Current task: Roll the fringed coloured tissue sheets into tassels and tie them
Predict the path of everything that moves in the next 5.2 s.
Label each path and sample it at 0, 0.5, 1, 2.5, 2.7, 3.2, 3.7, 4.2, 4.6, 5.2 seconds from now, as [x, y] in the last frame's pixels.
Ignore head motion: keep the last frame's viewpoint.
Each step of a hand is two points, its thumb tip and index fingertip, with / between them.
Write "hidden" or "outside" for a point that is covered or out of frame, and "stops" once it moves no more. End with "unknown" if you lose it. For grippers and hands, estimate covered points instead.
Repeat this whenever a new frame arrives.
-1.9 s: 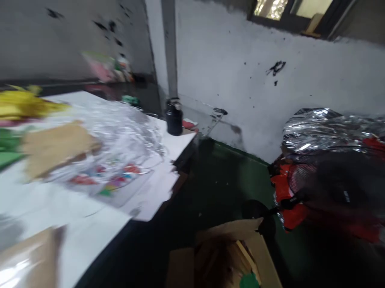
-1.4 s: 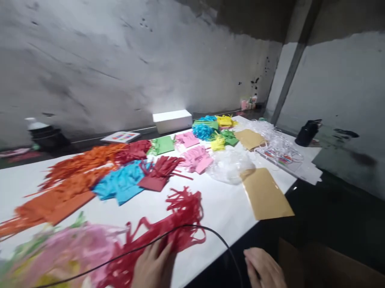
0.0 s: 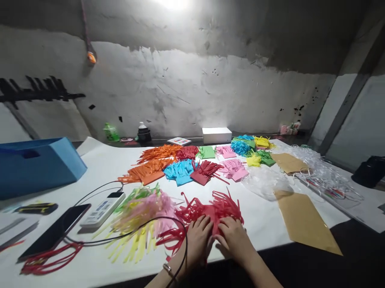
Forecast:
red fringed tissue sheet: [208, 218] [208, 223] [212, 222] [215, 223] [212, 220] [215, 227] [212, 225] [213, 229] [213, 226] [212, 226]
black cable: [165, 218] [70, 271] hidden hidden hidden hidden hidden hidden hidden hidden
left hand: [211, 236]/[215, 224] [138, 230]/[145, 218] [21, 283]/[77, 237] [208, 240]/[214, 237] [210, 239]/[214, 238] [204, 233]/[206, 238] [204, 220]/[203, 224] [210, 236]/[206, 239] [203, 225]/[201, 234] [210, 232]/[210, 234]
right hand: [218, 233]/[215, 226] [223, 236]/[221, 226] [224, 239]/[222, 228] [254, 219]/[253, 207] [222, 237]/[213, 229] [226, 224]/[224, 231] [221, 222]/[216, 223] [222, 227]/[219, 232] [224, 215]/[224, 221] [216, 224]/[216, 233]

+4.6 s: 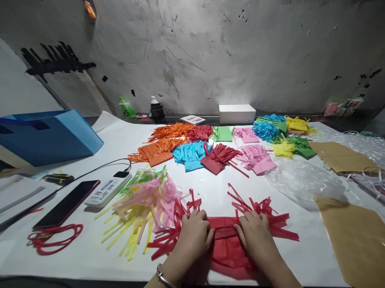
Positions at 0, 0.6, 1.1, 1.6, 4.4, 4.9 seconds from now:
red fringed tissue sheet: [224, 231] [224, 231] [226, 232] [225, 231] outside [307, 255]
left hand: [212, 227]/[210, 237] [221, 235]/[221, 239] [211, 231]/[212, 236] [222, 235]/[220, 236] outside unknown
right hand: [241, 220]/[239, 226] [229, 235]/[228, 244] [243, 229]/[239, 235] [230, 235]/[229, 243] outside unknown

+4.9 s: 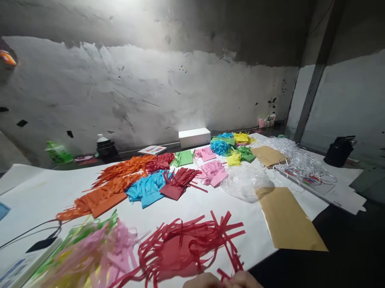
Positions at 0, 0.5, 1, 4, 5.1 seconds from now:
red fringed tissue sheet: [244, 244] [251, 225] [255, 213] outside outside

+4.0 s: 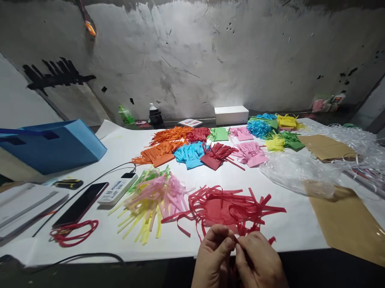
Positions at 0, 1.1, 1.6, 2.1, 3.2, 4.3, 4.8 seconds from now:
red fringed tissue sheet: [235, 250] [240, 255] [234, 254] [180, 233] [151, 198] stops
red fringed tissue sheet: [220, 210] [220, 210] [220, 210] hidden [232, 219] [223, 233] [217, 233]
right hand: [239, 247]/[232, 250] [235, 253]/[231, 261] [227, 267]/[229, 278] unknown

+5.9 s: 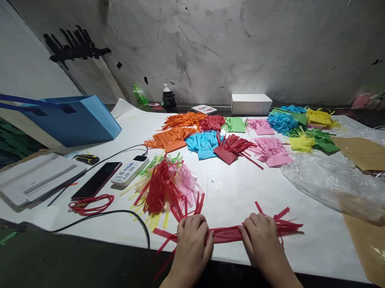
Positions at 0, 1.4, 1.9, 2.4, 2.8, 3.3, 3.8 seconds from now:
red fringed tissue sheet: [226, 234] [242, 239] [231, 245] [234, 243] [234, 252] [234, 254] [232, 254]
left hand: [209, 228]/[209, 235] [220, 237]/[225, 243] [223, 242]/[227, 248] [217, 234]/[217, 242] [228, 257]/[227, 256] [219, 249]/[223, 259] [220, 255]/[225, 262]
right hand: [244, 223]/[245, 232] [317, 238]/[308, 221] [244, 248]/[235, 244] [254, 239]/[251, 248] [248, 261]/[239, 255] [253, 256]/[246, 259] [247, 266]/[235, 260]

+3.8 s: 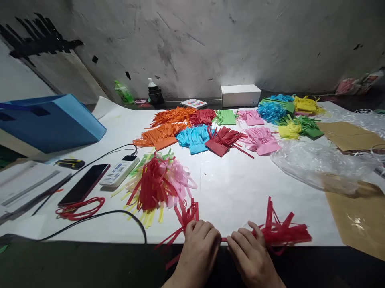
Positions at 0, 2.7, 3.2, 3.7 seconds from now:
red fringed tissue sheet: [224, 239] hidden [238, 260] [236, 266]
left hand: [214, 241]/[219, 247] [249, 219]/[246, 220] [229, 240]/[232, 245] [233, 247]/[235, 253]

